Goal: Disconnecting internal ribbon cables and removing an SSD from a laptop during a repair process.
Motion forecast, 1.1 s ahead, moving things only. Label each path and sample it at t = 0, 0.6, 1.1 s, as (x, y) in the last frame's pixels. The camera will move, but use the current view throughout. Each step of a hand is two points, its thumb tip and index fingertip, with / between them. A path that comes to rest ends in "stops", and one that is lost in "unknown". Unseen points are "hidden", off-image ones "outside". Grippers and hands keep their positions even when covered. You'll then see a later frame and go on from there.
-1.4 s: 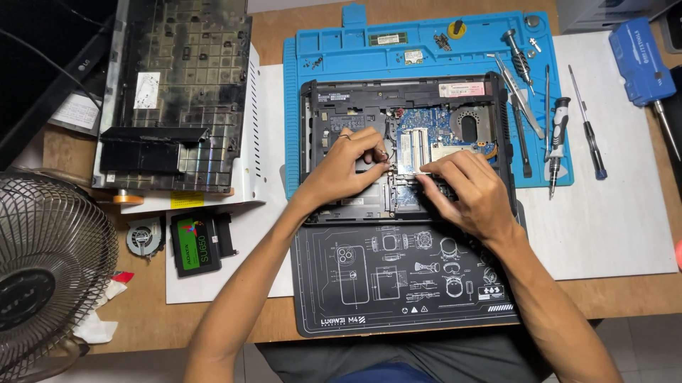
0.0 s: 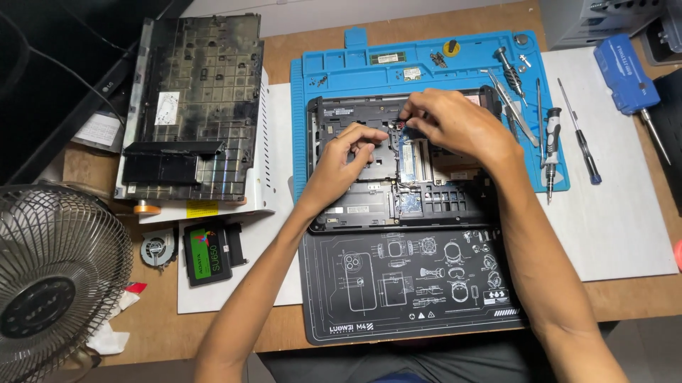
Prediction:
right hand: (414, 127)/(409, 123) (389, 123)/(386, 122) (398, 109)/(400, 110)

